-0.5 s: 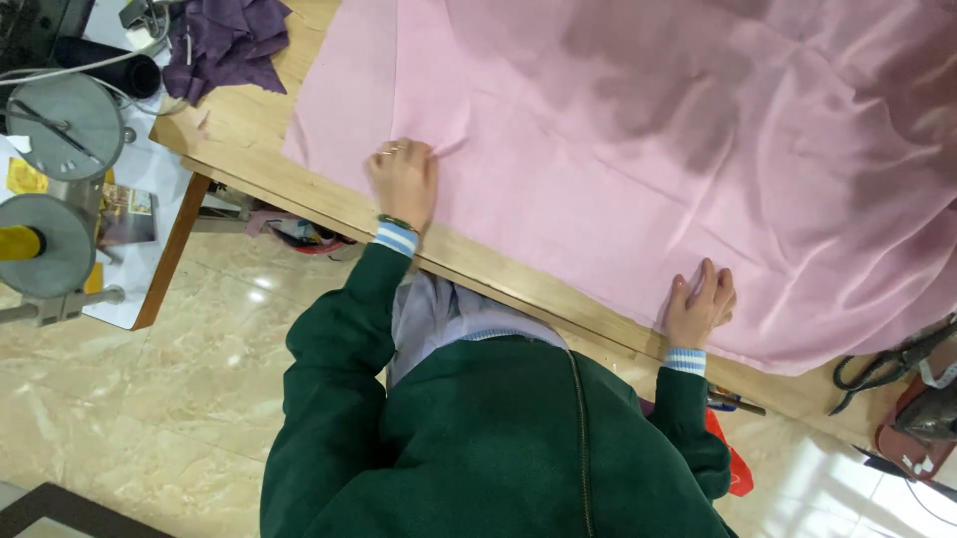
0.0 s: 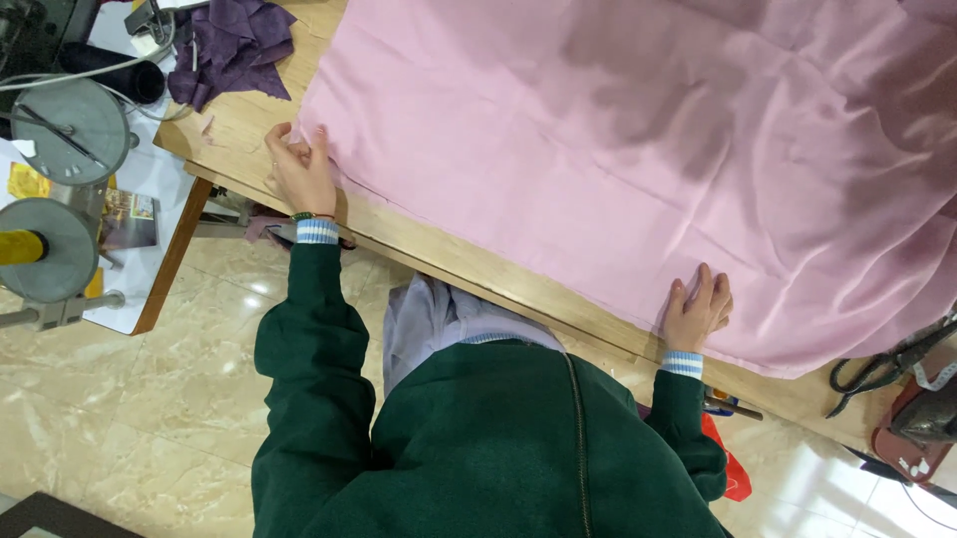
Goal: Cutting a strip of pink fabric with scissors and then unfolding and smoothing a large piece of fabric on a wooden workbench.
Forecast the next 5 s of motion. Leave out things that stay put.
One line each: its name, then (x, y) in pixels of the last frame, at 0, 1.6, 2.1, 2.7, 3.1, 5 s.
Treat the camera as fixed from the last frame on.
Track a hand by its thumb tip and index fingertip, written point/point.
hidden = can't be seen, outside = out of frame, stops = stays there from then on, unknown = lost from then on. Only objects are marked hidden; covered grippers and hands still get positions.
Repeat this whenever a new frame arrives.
large pink fabric: (643, 127) (569, 126) (589, 133) (612, 149) (609, 144) (688, 202)
right hand: (676, 280)/(704, 263) (812, 365)/(803, 357) (812, 343)/(824, 376) (791, 375)/(782, 380) (783, 355)/(781, 355) (930, 443)/(909, 404)

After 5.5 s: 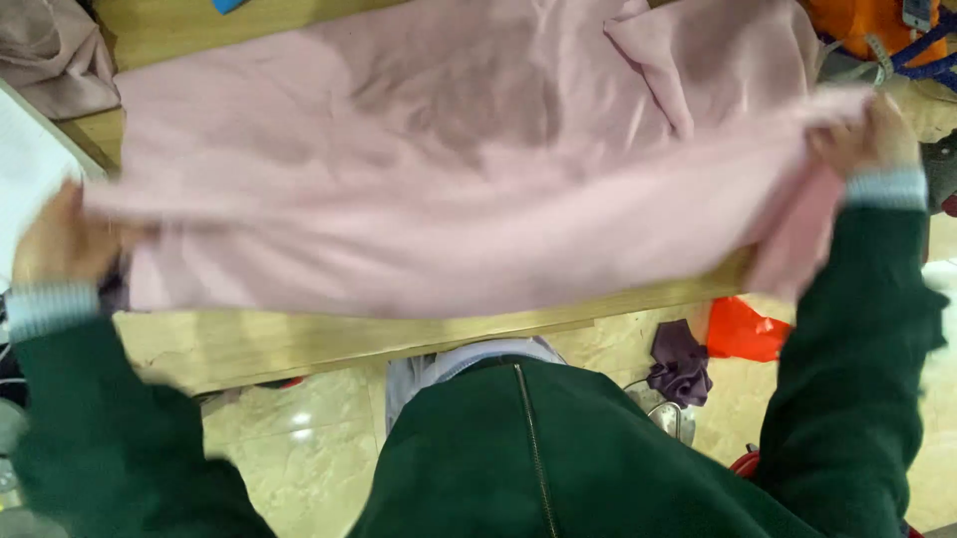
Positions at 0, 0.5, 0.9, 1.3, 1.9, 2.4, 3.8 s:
large pink fabric: (481, 144) (464, 96) (453, 66) (473, 107) (481, 145) (478, 138) (463, 154)

